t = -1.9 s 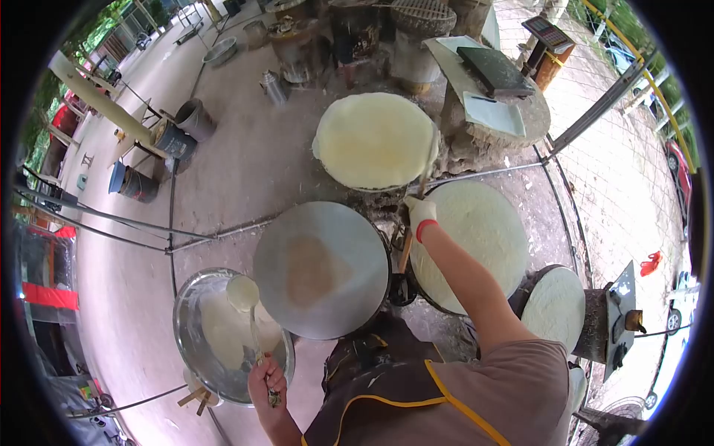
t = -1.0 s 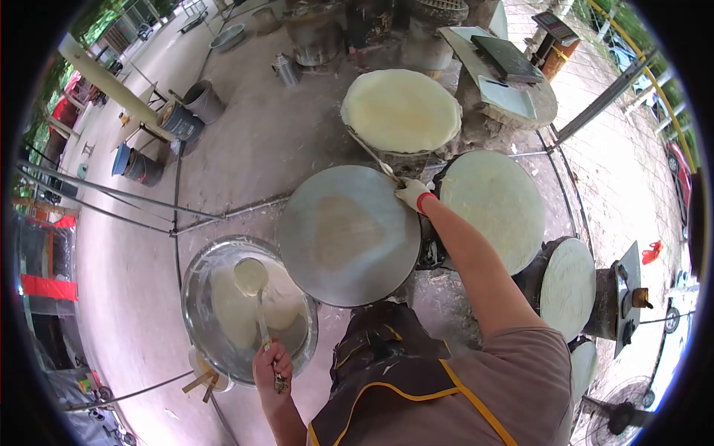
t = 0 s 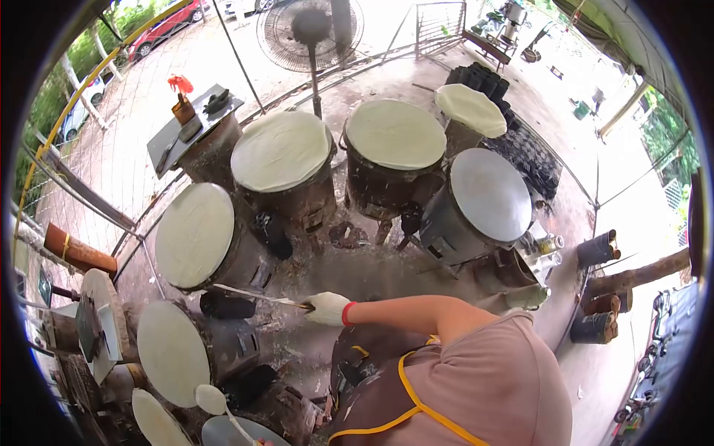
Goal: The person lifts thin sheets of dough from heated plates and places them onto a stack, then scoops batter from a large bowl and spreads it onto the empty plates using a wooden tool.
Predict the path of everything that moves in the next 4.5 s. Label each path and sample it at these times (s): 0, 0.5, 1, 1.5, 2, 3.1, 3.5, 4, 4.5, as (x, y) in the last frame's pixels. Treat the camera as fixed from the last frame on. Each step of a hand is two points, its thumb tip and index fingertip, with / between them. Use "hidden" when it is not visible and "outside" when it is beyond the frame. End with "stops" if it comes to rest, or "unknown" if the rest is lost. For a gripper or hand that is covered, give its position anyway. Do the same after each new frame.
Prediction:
long-handled metal ladle: outside (265, 373) outside outside outside outside outside outside outside
long wooden-handled spreader: (241, 366) (295, 279) (233, 398) outside (228, 443) outside outside outside outside

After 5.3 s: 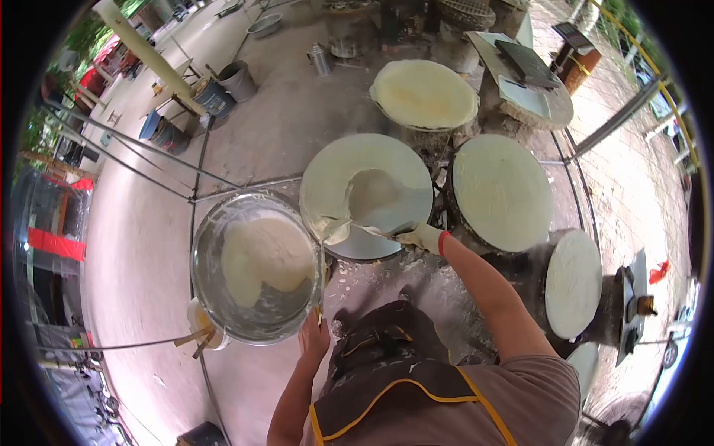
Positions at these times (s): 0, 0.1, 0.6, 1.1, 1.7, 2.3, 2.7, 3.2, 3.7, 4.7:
long-handled metal ladle: (322, 265) (311, 273) (200, 279) (206, 305) (256, 320) (308, 318) (297, 305) (269, 304) (277, 301) (328, 299)
long wooden-handled spreader: (374, 231) (383, 237) (331, 265) (325, 263) (380, 269) (417, 246) (425, 212) (405, 220) (411, 247) (396, 203)
left hand: (323, 320)/(315, 308) (310, 320)/(303, 308) (221, 333)/(223, 323) (218, 350)/(221, 338) (273, 366)/(277, 356) (322, 370)/(324, 358) (305, 358)/(308, 349) (286, 346)/(290, 342) (290, 341)/(294, 337) (335, 346)/(337, 337)
right hand: (400, 239)/(396, 238) (402, 253)/(398, 252) (320, 288)/(326, 283) (328, 291)/(334, 290) (378, 300)/(381, 299) (421, 274)/(422, 272) (429, 241)/(432, 237) (404, 245)/(404, 237) (399, 282)/(400, 272) (418, 220)/(416, 217)

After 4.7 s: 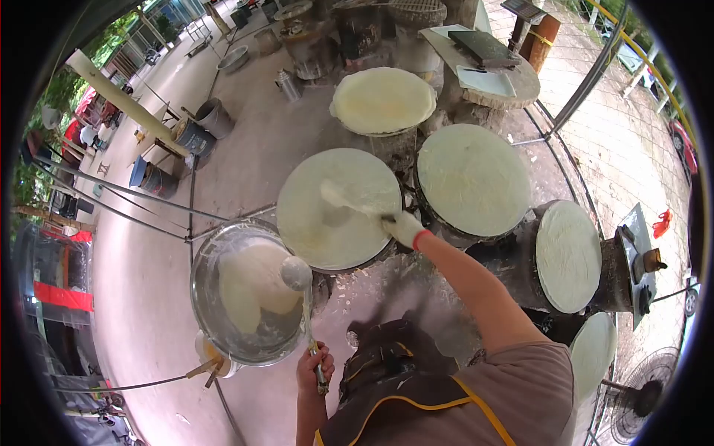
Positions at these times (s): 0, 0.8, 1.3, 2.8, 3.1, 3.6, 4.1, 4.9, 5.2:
long-handled metal ladle: (306, 309) (309, 287) (275, 267) (519, 410) (537, 394) (562, 389) (555, 411) (555, 431) (555, 441)
long wooden-handled spreader: (363, 210) (399, 251) (370, 238) (592, 407) (610, 400) outside outside hidden outside
thin round dough sheet: (592, 355) (592, 355) (592, 355) (589, 379) (595, 381) outside outside hidden outside
left hand: (318, 353)/(320, 345) (328, 318)/(327, 320) (287, 311)/(288, 316) (488, 429)/(480, 438) (515, 408)/(509, 416) (546, 393)/(542, 397) (538, 419)/(537, 417) (538, 439)/(538, 437) outside
right hand: (386, 223)/(385, 220) (407, 259)/(403, 257) (372, 272)/(372, 264) (581, 409)/(574, 411) (592, 404)/(588, 404) outside outside unknown

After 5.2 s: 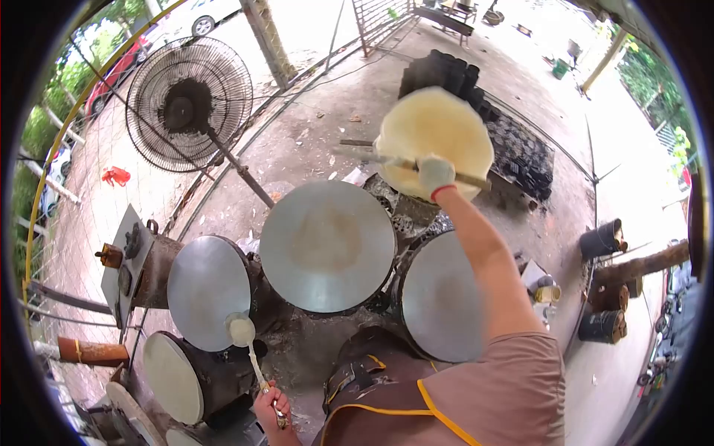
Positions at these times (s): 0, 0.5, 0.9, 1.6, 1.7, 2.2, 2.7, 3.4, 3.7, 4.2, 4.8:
long-handled metal ladle: (252, 355) (255, 398) outside outside outside outside hidden hidden outside (304, 406) (345, 253)
long wooden-handled spreader: (399, 163) (364, 198) (262, 437) outside outside outside hidden outside outside (371, 369) (390, 286)
thin round dough sheet: (435, 136) (431, 157) stops
left hand: (271, 389)/(272, 382) (283, 418)/(284, 412) outside outside outside outside outside outside outside (313, 429)/(316, 430) (344, 290)/(339, 288)
right hand: (422, 164)/(422, 165) (364, 214)/(363, 201) (292, 431)/(275, 426) outside outside outside unknown

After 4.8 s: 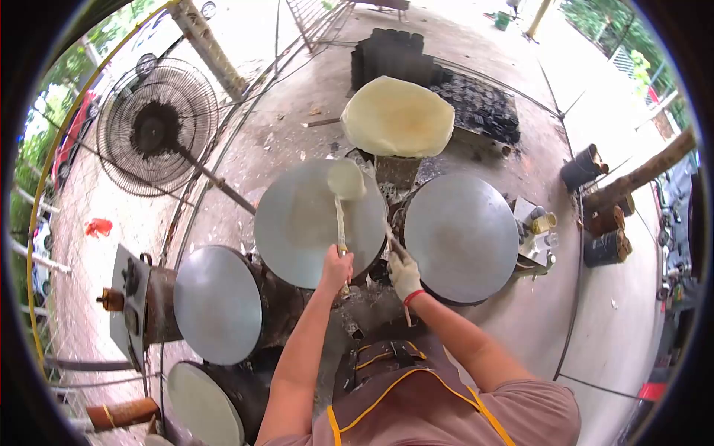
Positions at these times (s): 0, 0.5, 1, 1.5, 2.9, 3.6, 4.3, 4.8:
long-handled metal ladle: (340, 217) (305, 195) (278, 194) (255, 215) (239, 279) (305, 305) (303, 312) (208, 342)
long wooden-handled spreader: (392, 239) (369, 216) (329, 203) (336, 209) (323, 198) (329, 233) (354, 257) (313, 299)
left hand: (349, 253)/(344, 253) (293, 233)/(292, 227) (270, 233)/(266, 226) (237, 262)/(238, 241) (272, 315)/(270, 314) (332, 358)/(320, 351) (320, 362)/(309, 353) (248, 393)/(247, 384)
right hand: (394, 256)/(394, 243) (366, 246)/(372, 240) (340, 233)/(342, 229) (338, 229)/(341, 224) (333, 211)/(333, 213) (352, 219)/(350, 223) (377, 263)/(373, 265) (311, 323)/(313, 319)

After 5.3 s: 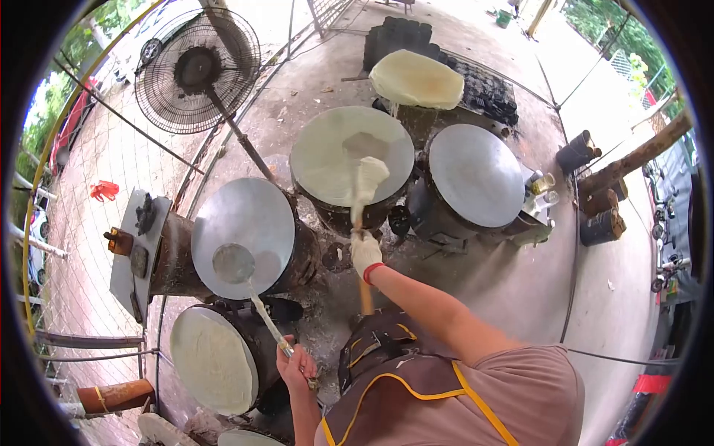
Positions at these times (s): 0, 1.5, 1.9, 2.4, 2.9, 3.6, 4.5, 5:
long-handled metal ladle: (257, 301) (352, 216) (348, 217) (368, 215) (355, 205) (340, 179) (530, 165) (500, 154)
long wooden-handled spreader: (357, 217) (397, 157) (408, 163) (381, 147) (385, 149) (401, 189) (545, 204) (522, 179)
left hand: (296, 348)/(291, 337) (374, 272)/(372, 260) (360, 264)/(361, 256) (381, 256)/(384, 251) (379, 240)/(375, 239) (356, 225)/(360, 223) (526, 209)/(523, 205) (487, 178)/(486, 171)
right hand: (358, 234)/(358, 234) (404, 167)/(403, 163) (408, 177)/(407, 175) (401, 161)/(397, 160) (400, 157)/(395, 160) (398, 197)/(395, 192) (543, 225)/(542, 219) (523, 204)/(523, 202)

